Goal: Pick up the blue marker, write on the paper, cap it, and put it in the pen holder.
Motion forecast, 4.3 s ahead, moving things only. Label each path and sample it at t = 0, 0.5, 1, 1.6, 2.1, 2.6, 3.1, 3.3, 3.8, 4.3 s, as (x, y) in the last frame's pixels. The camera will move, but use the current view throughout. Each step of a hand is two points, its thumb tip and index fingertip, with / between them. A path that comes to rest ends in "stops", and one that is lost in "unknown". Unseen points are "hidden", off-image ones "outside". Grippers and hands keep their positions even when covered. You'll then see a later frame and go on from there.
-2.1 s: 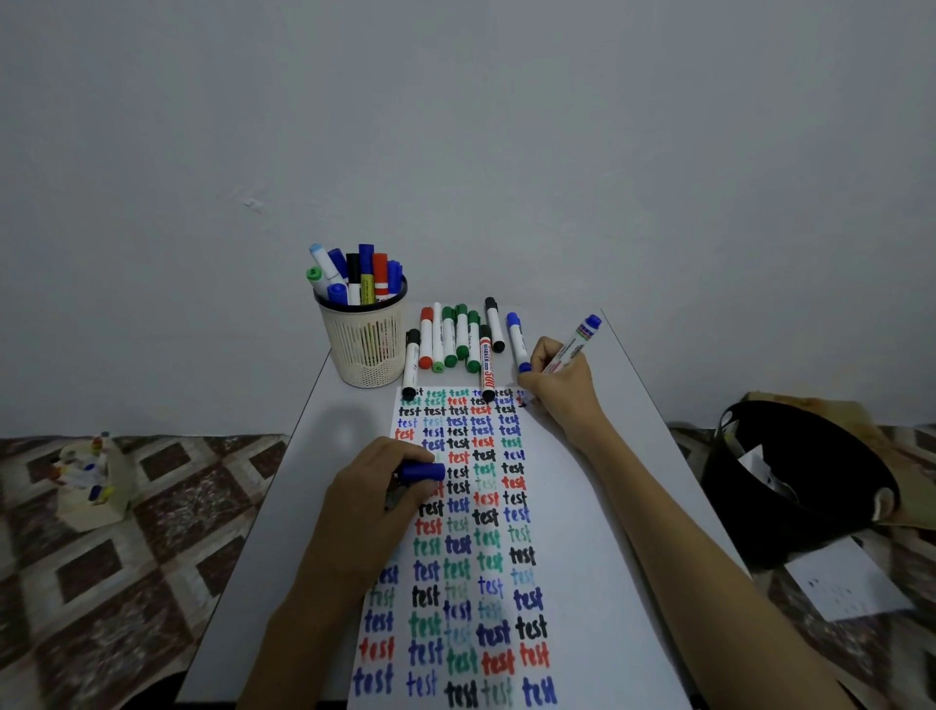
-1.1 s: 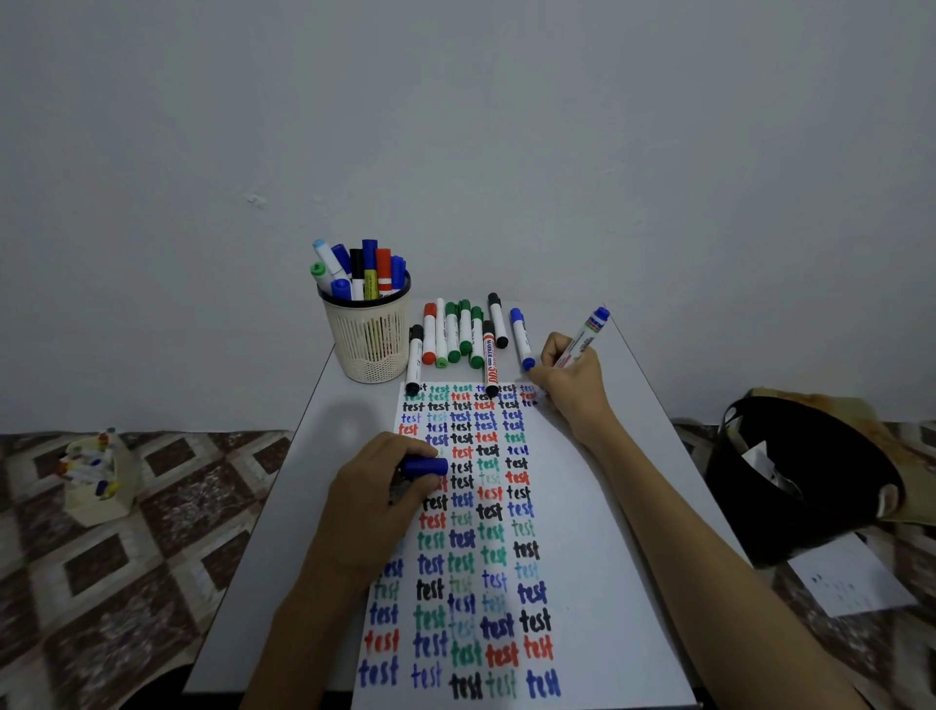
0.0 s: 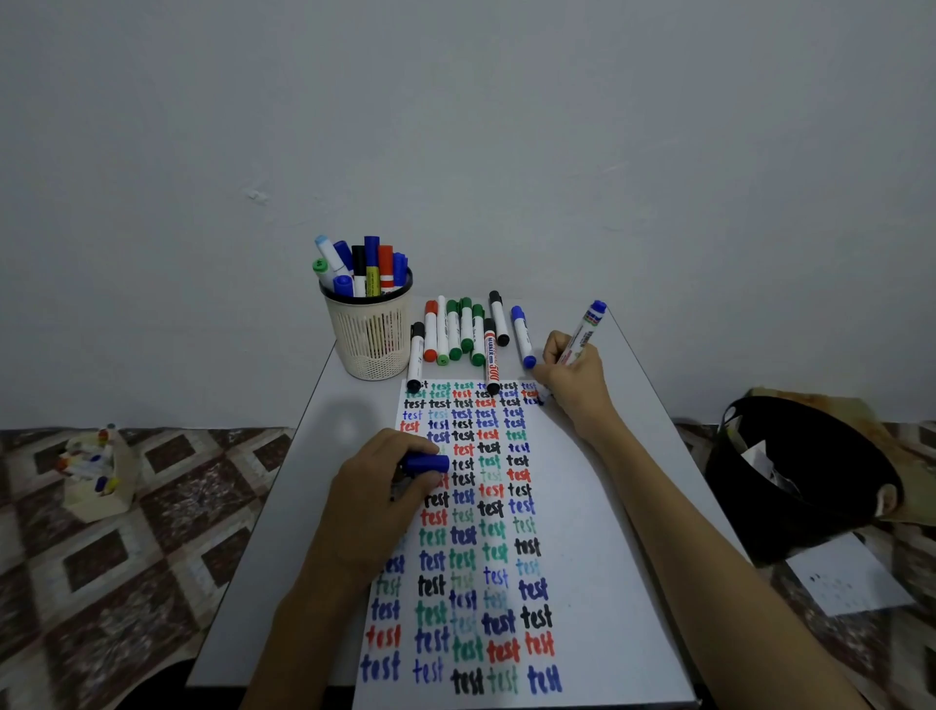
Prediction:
blue marker with printed label: (578, 341) (573, 338) (518, 412) (471, 453) (457, 435) (407, 218) (381, 274) hidden hidden hidden
blue marker with white barrel: (524, 337) (524, 337) (524, 337) (524, 337) (524, 337) (524, 337) (524, 337) (524, 337) (568, 312) (446, 420)
blue marker cap: (427, 463) (424, 446) (418, 442) (415, 454) (408, 439) (427, 179) (384, 263) hidden hidden hidden
blue marker cap: (518, 313) (518, 313) (518, 313) (518, 313) (518, 313) (518, 313) (518, 313) (518, 313) (531, 332) (498, 371)
left hand: (439, 473)/(438, 451) (433, 451)/(435, 428) (426, 447)/(424, 424) (425, 449)/(433, 438) (424, 439)/(415, 405) (429, 453)/(419, 418) (430, 451)/(421, 418) (428, 451)/(420, 414) (431, 450)/(420, 411) (435, 449)/(447, 440)
right hand: (539, 371)/(551, 367) (551, 336)/(534, 328) (504, 416)/(508, 408) (463, 455)/(455, 451) (444, 442)/(436, 423) (401, 221)/(436, 157) (398, 264)/(391, 239) (517, 312)/(518, 289) (581, 302)/(586, 303) (421, 433)/(430, 423)

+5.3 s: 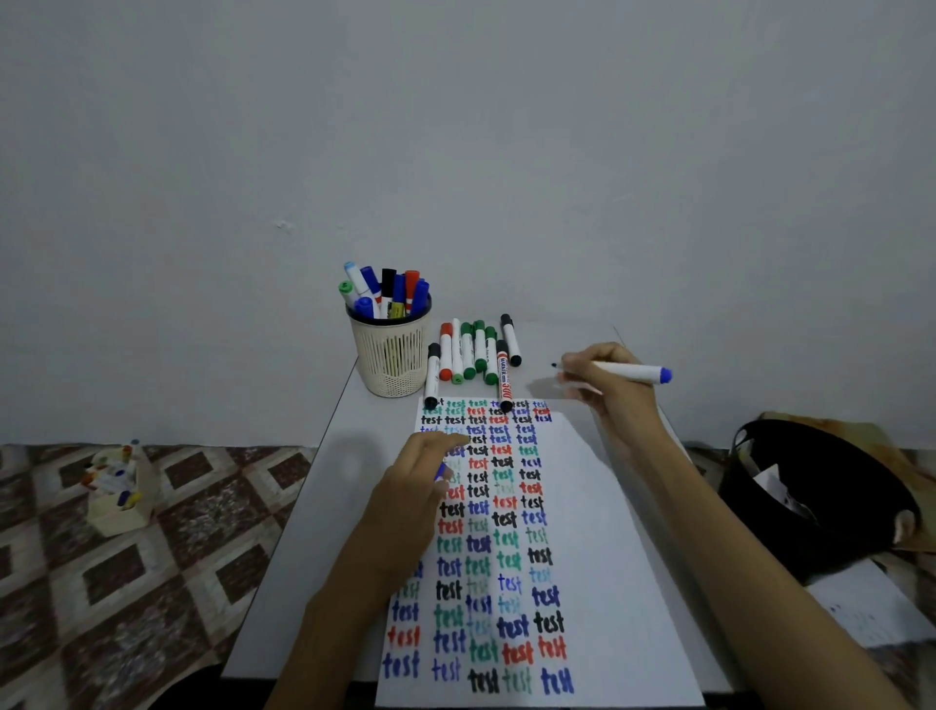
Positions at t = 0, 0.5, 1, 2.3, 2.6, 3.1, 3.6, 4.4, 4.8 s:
blue marker with white barrel: (617, 372) (581, 382) (578, 383) (588, 382) (595, 383) (595, 384) (594, 382) (524, 413) (477, 442)
blue marker cap: (440, 471) (447, 480) (446, 478) (445, 480) (445, 479) (445, 478) (445, 480) (433, 450) (424, 452)
left hand: (440, 467)/(466, 435) (456, 480)/(465, 460) (460, 482)/(465, 467) (459, 482)/(466, 472) (459, 481)/(466, 471) (459, 481)/(465, 469) (459, 483)/(465, 469) (439, 452)/(446, 431) (437, 452)/(435, 434)
right hand: (563, 362)/(578, 361) (543, 401)/(561, 394) (540, 402)/(557, 397) (550, 398)/(567, 395) (556, 395)/(576, 394) (556, 398)/(573, 395) (557, 398)/(575, 395) (510, 421)/(509, 410) (479, 450)/(472, 431)

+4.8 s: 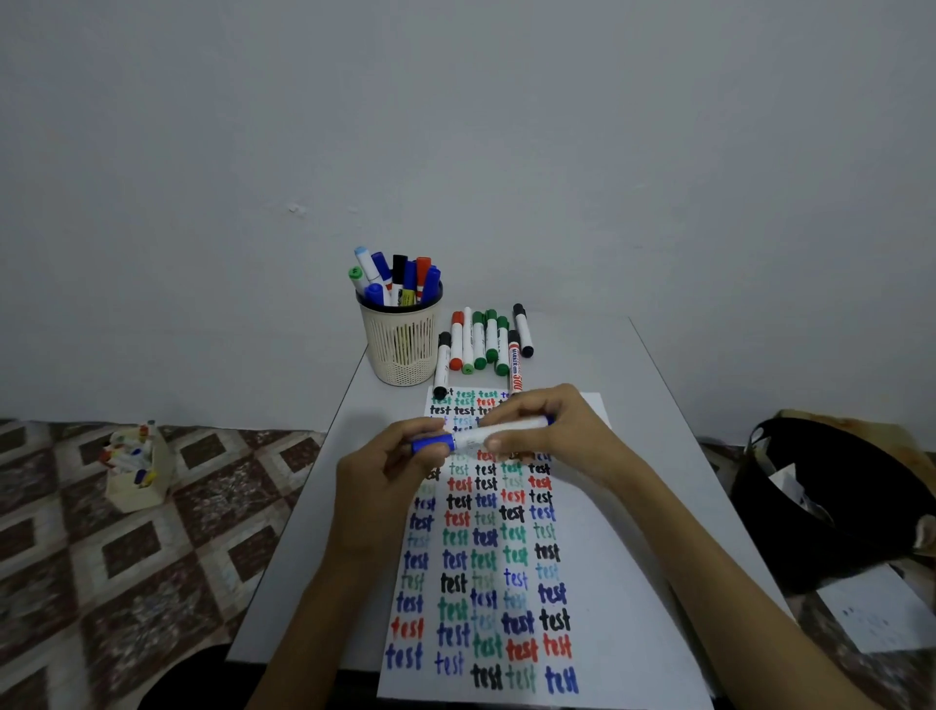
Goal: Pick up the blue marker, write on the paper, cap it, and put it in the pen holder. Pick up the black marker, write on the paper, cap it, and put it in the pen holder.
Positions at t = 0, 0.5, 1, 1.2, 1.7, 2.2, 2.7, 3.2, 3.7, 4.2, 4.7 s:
blue marker with white barrel: (486, 435) (471, 455) (470, 357) (459, 231) (414, 293) stops
black marker with white barrel: (524, 329) (524, 329) (524, 329) (524, 329) (524, 329) (527, 339) (496, 358) (462, 410) (488, 392) (605, 381) (597, 383)
blue marker cap: (431, 444) (428, 454) (434, 346) (470, 181) (415, 291) stops
black marker cap: (519, 309) (519, 309) (519, 309) (519, 309) (519, 309) (516, 318) (462, 390) (443, 425) (420, 466) (444, 465) (449, 465)
left hand: (445, 444)/(443, 425) (442, 457)/(439, 435) (453, 446)/(431, 390) (454, 448)/(441, 409) (454, 450)/(441, 408) (454, 450)/(441, 406) (468, 446)/(445, 392) (450, 441)/(463, 438) (455, 441)/(464, 445) (454, 467)/(467, 436) (458, 470)/(469, 451)
right hand: (487, 442)/(481, 423) (474, 455)/(467, 450) (454, 360)/(453, 349) (456, 218)/(488, 155) (422, 272)/(411, 253) (528, 361)/(531, 352) (529, 326)/(520, 330) (446, 416)/(453, 435) (482, 387)/(476, 394) (547, 386)/(573, 387) (553, 407)/(572, 400)

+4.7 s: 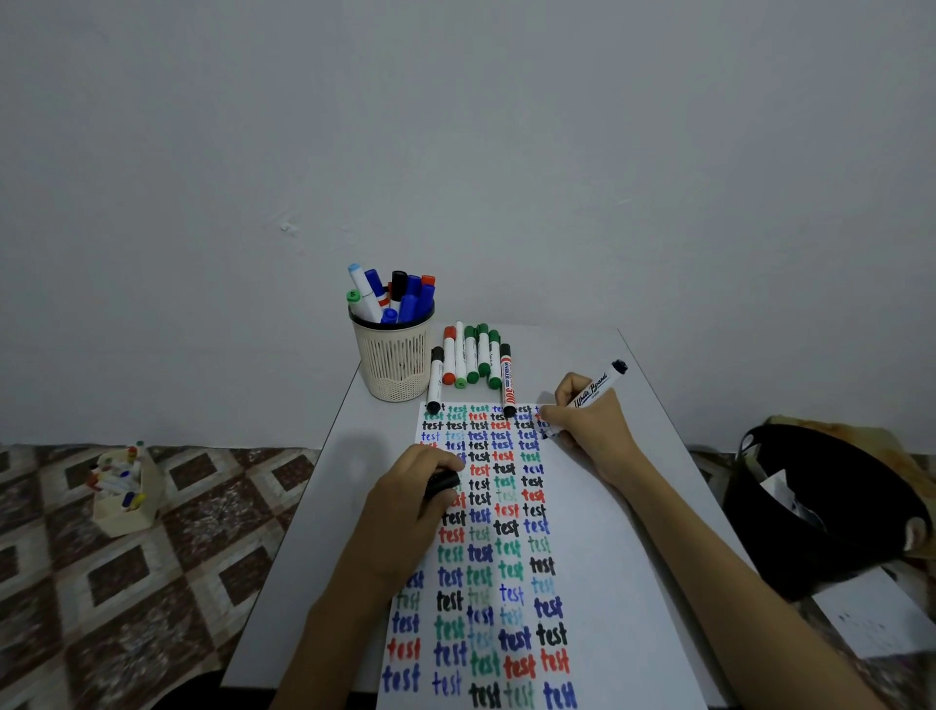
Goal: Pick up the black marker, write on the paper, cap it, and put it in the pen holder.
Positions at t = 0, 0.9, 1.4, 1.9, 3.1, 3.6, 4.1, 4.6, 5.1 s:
black marker with white barrel: (588, 395) (592, 394) (589, 393) (597, 393) (534, 412) (488, 440) (467, 462) (465, 462) (463, 346)
black marker cap: (443, 480) (444, 482) (443, 481) (442, 482) (434, 455) (429, 456) (418, 462) (419, 461) (436, 325)
left hand: (452, 484)/(463, 465) (454, 484)/(464, 469) (454, 486)/(463, 471) (454, 484)/(464, 471) (436, 457)/(444, 435) (437, 453)/(442, 436) (429, 466)/(428, 447) (429, 463)/(429, 444) (426, 461)/(410, 408)
right hand: (545, 419)/(563, 412) (547, 418)/(567, 413) (548, 417)/(568, 413) (556, 417)/(575, 412) (524, 417)/(519, 405) (493, 448)/(489, 433) (465, 467)/(461, 455) (466, 460)/(461, 456) (452, 345)/(448, 322)

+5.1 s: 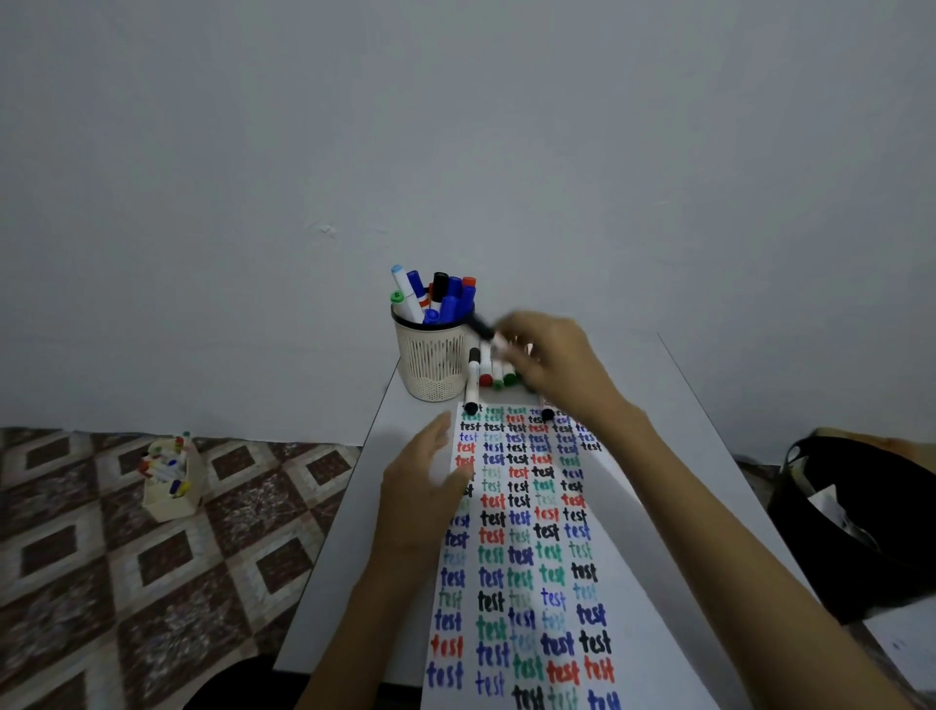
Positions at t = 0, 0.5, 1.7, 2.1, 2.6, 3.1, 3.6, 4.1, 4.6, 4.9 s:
black marker with white barrel: (507, 348) (440, 296) hidden hidden hidden hidden hidden hidden hidden hidden
black marker with red label: (546, 408) (546, 408) (511, 427) (531, 431) (535, 425) (659, 402) (656, 402) stops
black marker cap: (480, 326) (440, 286) hidden hidden hidden hidden hidden hidden hidden hidden
left hand: (465, 461)/(450, 408) (471, 464)/(475, 442) (493, 454)/(494, 436) (492, 458)/(501, 460) (494, 459)/(505, 457) (480, 468)/(507, 438) (478, 479)/(507, 437) (482, 480)/(509, 454) (488, 512)/(516, 462) (472, 511)/(514, 466)
right hand: (494, 347)/(489, 324) (437, 301)/(444, 276) (512, 407)/(504, 412) (491, 444)/(491, 446) (496, 439)/(496, 440) (606, 391)/(613, 385) (589, 416)/(615, 418) (590, 427)/(613, 425) (589, 429)/(608, 425) (592, 424)/(616, 423)

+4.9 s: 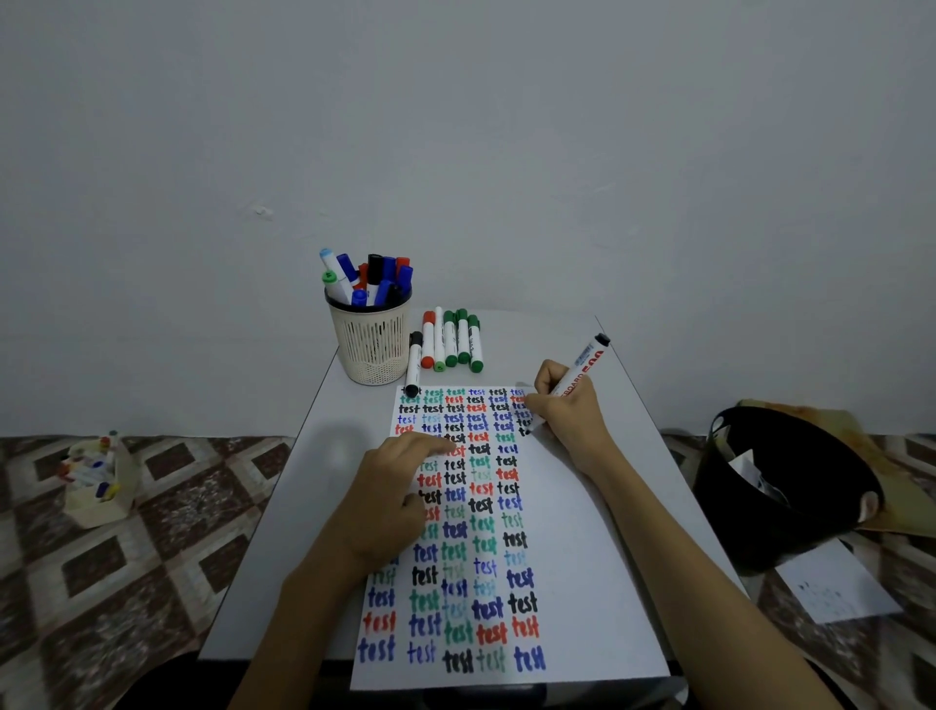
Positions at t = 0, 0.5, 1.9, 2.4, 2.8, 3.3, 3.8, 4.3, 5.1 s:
black marker with red label: (572, 378) (579, 377) (554, 380) (514, 404) (480, 416) (461, 449) (462, 449) (462, 347) (367, 281)
black marker cap: hidden hidden (417, 439) (422, 437) (415, 438) (408, 451) (411, 450) (424, 337) (367, 275)
left hand: (409, 489)/(452, 442) (407, 486)/(447, 442) (416, 445)/(424, 416) (418, 445)/(425, 413) (404, 435)/(412, 416) (413, 455)/(417, 436) (424, 449)/(417, 428) (417, 445)/(400, 397) (411, 442)/(411, 412)
right hand: (529, 400)/(548, 398) (535, 400)/(555, 397) (514, 383)/(519, 372) (481, 415)/(489, 403) (485, 417)/(478, 408) (462, 446)/(458, 441) (466, 446)/(459, 446) (457, 350)/(453, 337) (389, 268)/(377, 244)

